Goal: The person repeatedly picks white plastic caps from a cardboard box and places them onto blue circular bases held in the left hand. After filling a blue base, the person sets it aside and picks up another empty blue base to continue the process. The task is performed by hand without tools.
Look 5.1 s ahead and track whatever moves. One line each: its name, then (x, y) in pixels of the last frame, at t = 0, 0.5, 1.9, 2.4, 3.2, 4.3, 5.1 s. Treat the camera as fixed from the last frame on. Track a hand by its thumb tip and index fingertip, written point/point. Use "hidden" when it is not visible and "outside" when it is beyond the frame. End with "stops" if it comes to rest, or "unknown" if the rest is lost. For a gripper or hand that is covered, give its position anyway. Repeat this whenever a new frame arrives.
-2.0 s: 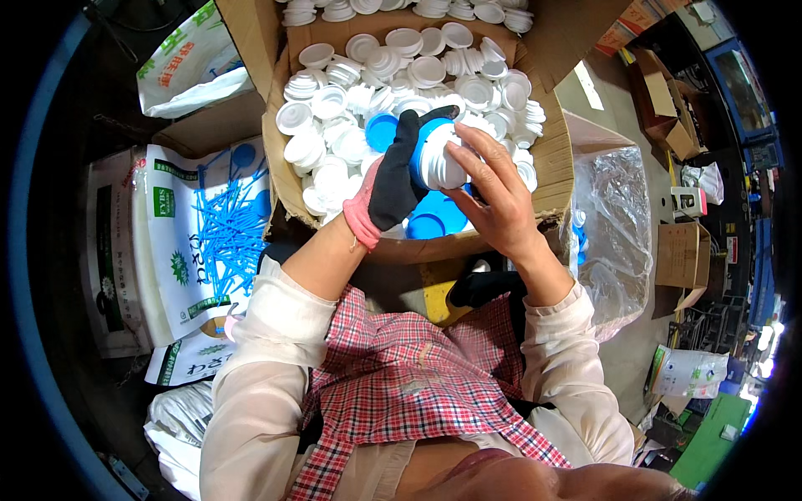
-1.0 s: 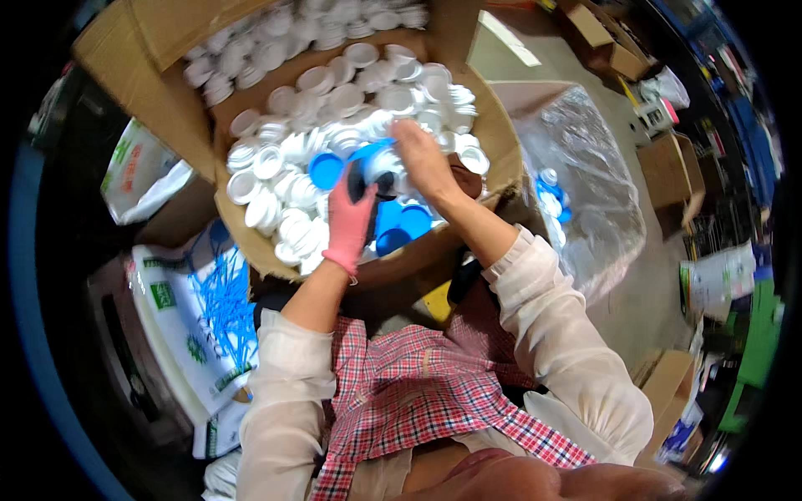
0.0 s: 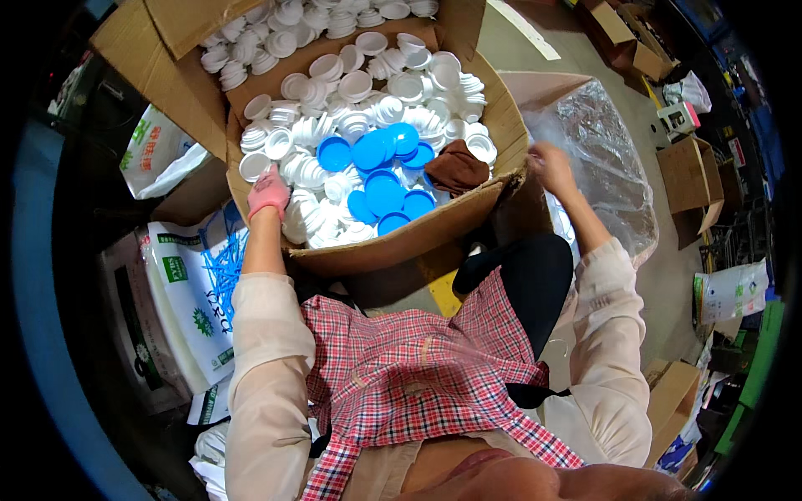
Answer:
blue round base: hidden (394, 141) (352, 155) (333, 145) (342, 141) (393, 146) (594, 159)
white ribbed plastic cap: hidden hidden (389, 180) (403, 142) (358, 149) (399, 158) (587, 161)
left hand: (285, 186)/(273, 168) (331, 143)/(356, 162) (315, 133)/(342, 123) (282, 128)/(337, 99) (351, 156)/(347, 121) (389, 178)/(371, 143) (342, 144)/(354, 141)
right hand: (529, 160)/(530, 152) (408, 168)/(410, 160) (417, 200)/(390, 181) (413, 160)/(403, 112) (365, 179)/(361, 120) (419, 97)/(402, 136) (587, 159)/(600, 158)

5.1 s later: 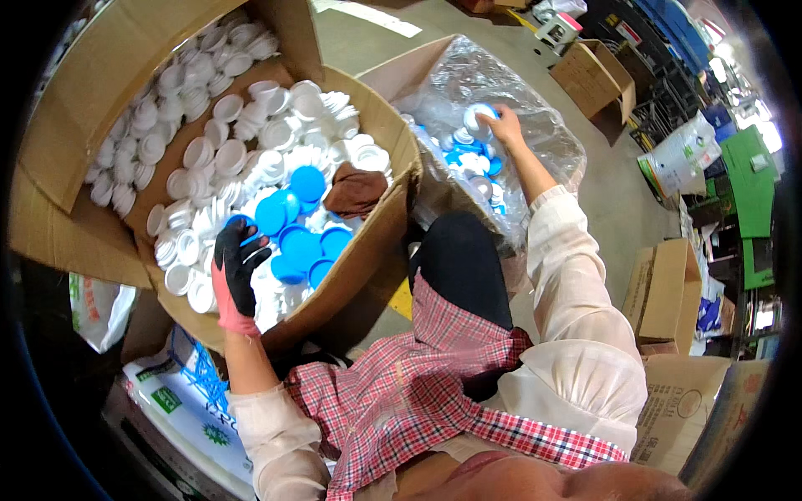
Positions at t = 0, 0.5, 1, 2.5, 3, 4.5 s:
blue round base: (301, 248) (301, 248) (292, 253) (139, 316) (196, 253) (173, 298)
white ribbed plastic cap: hidden hidden hidden (247, 223) (271, 259) (227, 251)
left hand: (231, 233)/(243, 221) (246, 228)/(255, 220) (233, 233)/(231, 227) (132, 288)/(161, 237) (172, 248)/(203, 206) (221, 249)/(209, 215)
right hand: (476, 117)/(490, 110) (505, 177)/(513, 167) (308, 241)/(307, 227) (266, 247)/(242, 188) (307, 264)/(255, 254) (260, 264)/(210, 243)

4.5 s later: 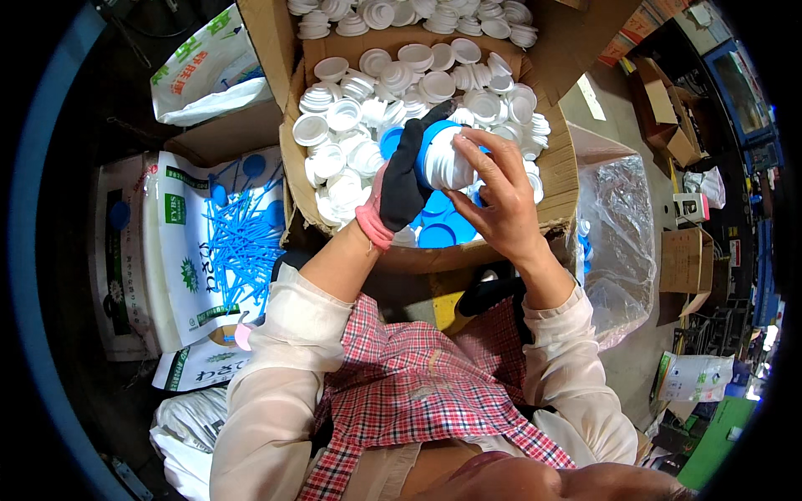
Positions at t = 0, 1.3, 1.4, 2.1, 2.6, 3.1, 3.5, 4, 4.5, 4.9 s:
blue round base: (432, 150) (602, 178) (623, 210) hidden hidden hidden hidden hidden hidden hidden
white ribbed plastic cap: (451, 159) (559, 173) (604, 210) hidden hidden hidden hidden hidden hidden hidden
blue round base: hidden (434, 196) (434, 196) (434, 196) (428, 183) (353, 101) (367, 105) (420, 148) (414, 135) (425, 158)
white ribbed plastic cap: hidden hidden hidden hidden hidden hidden (440, 127) (454, 192) (467, 202) (462, 196)
left hand: (439, 151)/(447, 118) (451, 158)/(456, 138) (434, 145)/(440, 130) (423, 137)/(424, 136) (424, 193)/(404, 159) (327, 93)/(344, 80) (325, 89)/(362, 79) (390, 103)/(415, 128) (373, 104)/(429, 99) (389, 114)/(444, 107)
right hand: (457, 193)/(458, 141) (547, 190)/(570, 157) (594, 217)/(618, 200) (565, 203)/(567, 199) (440, 181)/(445, 181) (370, 130)/(364, 123) (436, 155)/(450, 120) (466, 203)/(449, 179) (478, 211)/(463, 180) (473, 215)/(459, 197)

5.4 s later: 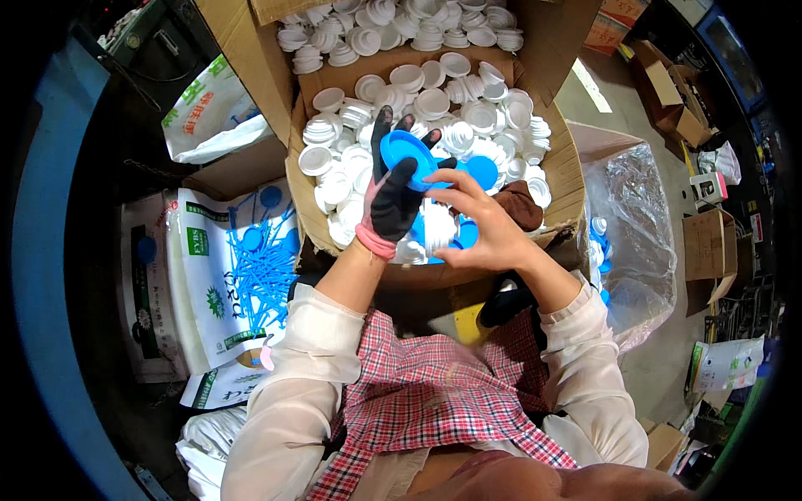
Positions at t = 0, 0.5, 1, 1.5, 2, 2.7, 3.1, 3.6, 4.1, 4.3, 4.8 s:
blue round base: (409, 160) (396, 163) (413, 168) (432, 175) (431, 168) (472, 183) (499, 181) (602, 293) hidden hidden hidden
white ribbed plastic cap: (439, 227) (480, 165) (473, 172) (454, 178) (447, 176) (478, 197) (496, 190) hidden hidden hidden hidden
blue round base: (418, 227) (418, 227) (418, 227) (418, 227) (418, 227) (418, 227) (418, 227) (418, 227) (418, 227) (418, 227) (421, 202)
left hand: (403, 159)/(387, 113) (342, 130)/(409, 124) (371, 137)/(427, 129) (433, 164)/(445, 143) (454, 191)/(447, 140) (456, 212)/(446, 176) (472, 196)/(481, 185) (421, 164)/(430, 161) (386, 143)/(393, 139) (393, 149)/(392, 143) (399, 196)/(383, 158)
right hand: (447, 252)/(432, 200) (495, 184)/(494, 133) (471, 205)/(475, 146) (451, 207)/(464, 156) (447, 210)/(458, 157) (504, 136)/(488, 171) (510, 203)/(506, 174) (598, 303)/(604, 302) (436, 225)/(436, 200) (417, 218)/(427, 201) (424, 216)/(430, 193)

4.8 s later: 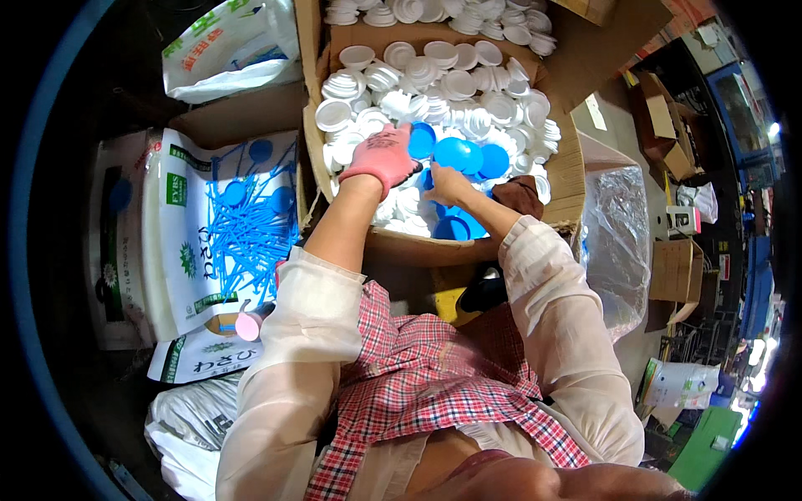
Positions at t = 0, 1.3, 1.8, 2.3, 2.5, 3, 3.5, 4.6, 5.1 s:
blue round base: (429, 179) (478, 133) (488, 161) (488, 147) (493, 157) (490, 154) (494, 154) (517, 165) (585, 182)
white ribbed plastic cap: hidden (494, 180) (512, 195) (537, 169) (506, 165) (493, 164) (493, 166) (502, 177) (564, 183)
left hand: (417, 169)/(403, 127) (447, 134)/(439, 120) (471, 163)/(476, 133) (480, 162)/(474, 121) (464, 127)/(495, 127) (489, 187)/(496, 123) (491, 180)/(485, 126) (481, 194)/(474, 154) (479, 173)/(482, 162)
right hand: (425, 193)/(433, 172) (498, 207)/(489, 154) (517, 217)/(510, 164) (550, 194)/(553, 154) (501, 201)/(516, 154) (489, 195)/(511, 149) (489, 195)/(509, 150) (543, 136)/(513, 155) (573, 190)/(579, 172)

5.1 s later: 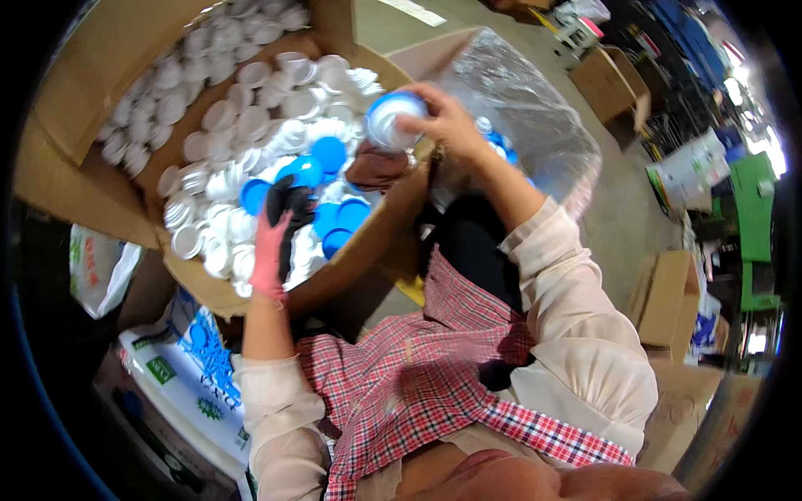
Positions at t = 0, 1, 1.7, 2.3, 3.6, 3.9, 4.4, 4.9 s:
blue round base: hidden (367, 208) (212, 207) (230, 199) (250, 202) (249, 203) (288, 191) (300, 173)
white ribbed plastic cap: hidden hidden hidden (284, 161) (276, 195) (274, 197) (304, 190) (309, 180)
left hand: (293, 200)/(299, 181) (282, 197)/(273, 189) (199, 217)/(203, 177) (216, 196)/(229, 171) (233, 220)/(244, 169) (233, 217)/(241, 168) (303, 207)/(272, 168) (302, 203)/(276, 183)
right hand: (405, 126)/(405, 101) (356, 194)/(356, 193) (309, 254)/(305, 234) (303, 154)/(284, 135) (277, 227)/(278, 167) (274, 232)/(279, 171) (295, 136)/(289, 160) (307, 116)/(293, 148)

